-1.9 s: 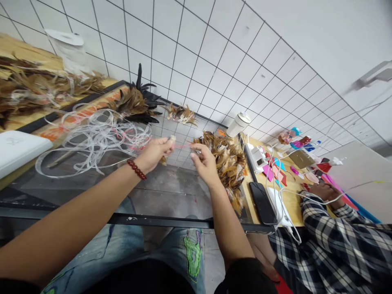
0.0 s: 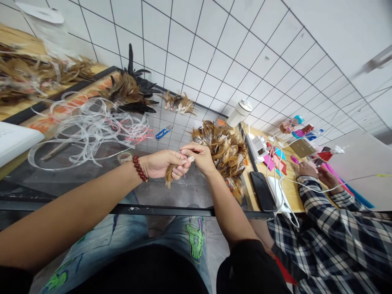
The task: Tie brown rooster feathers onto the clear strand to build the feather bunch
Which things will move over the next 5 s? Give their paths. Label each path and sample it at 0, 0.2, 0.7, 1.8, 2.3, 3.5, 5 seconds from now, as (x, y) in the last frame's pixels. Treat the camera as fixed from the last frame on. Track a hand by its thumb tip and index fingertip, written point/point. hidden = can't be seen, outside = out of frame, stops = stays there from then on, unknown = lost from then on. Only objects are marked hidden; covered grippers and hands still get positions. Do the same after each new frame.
small brown feather bunch: (176, 167) (174, 163) (178, 148) (177, 150) (175, 146) (175, 145) (179, 152)
left hand: (191, 164)/(183, 167) (189, 158)/(184, 161) (179, 145)/(179, 152) (181, 149)/(177, 155) (181, 139)/(183, 147) (180, 144)/(180, 146) (187, 155)/(182, 156)
right hand: (182, 150)/(180, 150) (182, 153)/(183, 154) (184, 154)/(178, 154) (181, 153)/(179, 156) (192, 141)/(189, 138) (191, 142)/(191, 145) (185, 145)/(182, 148)

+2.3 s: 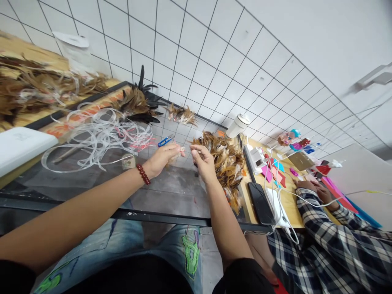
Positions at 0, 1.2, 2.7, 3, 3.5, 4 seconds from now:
small brown feather bunch: (176, 154) (176, 154) (180, 160) (184, 157) (183, 160) (180, 164)
left hand: (183, 148)/(183, 156) (181, 153)/(180, 155) (187, 164)/(182, 165) (185, 159)/(182, 161) (185, 162)/(180, 159) (183, 164)/(180, 160)
right hand: (192, 151)/(189, 148) (191, 151)/(191, 154) (185, 154)/(183, 157) (184, 159)/(183, 160) stops

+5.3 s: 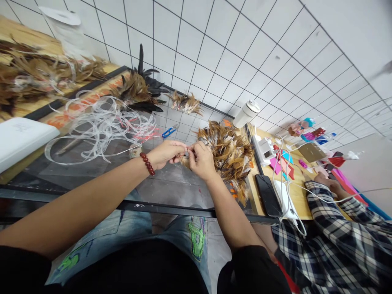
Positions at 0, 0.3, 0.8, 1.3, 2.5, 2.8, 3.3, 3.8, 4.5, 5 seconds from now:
small brown feather bunch: (185, 158) (185, 154) (188, 151) (189, 149) (187, 147) (187, 147) (185, 148) (187, 154) (187, 148) (182, 137)
left hand: (188, 153)/(189, 153) (189, 148)/(188, 150) (189, 147)/(186, 144) (191, 146)/(186, 141) (186, 142)/(186, 144) (187, 142)/(188, 144) (185, 138)/(182, 141) (185, 134)/(178, 142) (187, 141)/(187, 148) (185, 142)/(187, 146)
right hand: (189, 151)/(188, 153) (190, 150)/(190, 153) (184, 154)/(188, 152) (188, 150)/(189, 154) (188, 145)/(192, 137) (190, 144)/(190, 146) (196, 141)/(196, 145) (192, 146)/(192, 150) (190, 145)/(194, 141) (189, 146)/(189, 148)

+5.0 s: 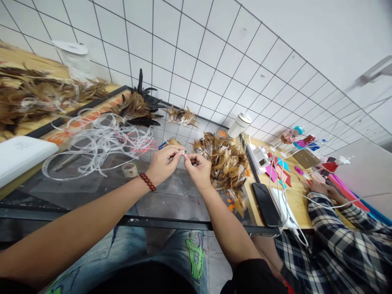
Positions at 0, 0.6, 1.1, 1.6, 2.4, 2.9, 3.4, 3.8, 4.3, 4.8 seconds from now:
small brown feather bunch: (178, 149) (176, 152) (182, 155) (185, 159) (187, 159) (186, 161) (182, 163) (182, 164) (182, 165) (185, 164)
left hand: (181, 154)/(183, 157) (182, 149)/(177, 153) (184, 152)/(180, 157) (187, 163)/(184, 161) (186, 159)/(180, 159) (187, 162)/(180, 155) (180, 159)/(176, 152) (180, 160)/(176, 152) (179, 160)/(173, 152) (176, 161)/(171, 150)

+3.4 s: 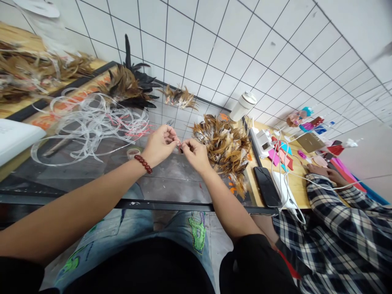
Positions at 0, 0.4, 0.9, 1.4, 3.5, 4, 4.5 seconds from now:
small brown feather bunch: (181, 147) (181, 148) (181, 149) (184, 148) (177, 91) hidden hidden
left hand: (179, 143)/(174, 136) (179, 145)/(174, 136) (178, 144)/(171, 136) (174, 145)/(169, 133) (182, 147)/(183, 137) stops
right hand: (183, 145)/(181, 148) (181, 145)/(178, 146) (183, 145)/(181, 148) (186, 142)/(185, 143) (171, 89)/(175, 87) (162, 108)/(163, 103) (165, 146)/(160, 141)

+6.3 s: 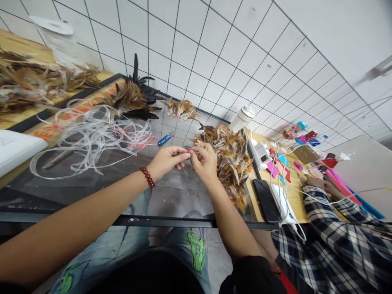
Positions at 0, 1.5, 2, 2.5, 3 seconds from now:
left hand: (192, 155)/(188, 155) (179, 149)/(179, 153) (182, 153)/(181, 155) stops

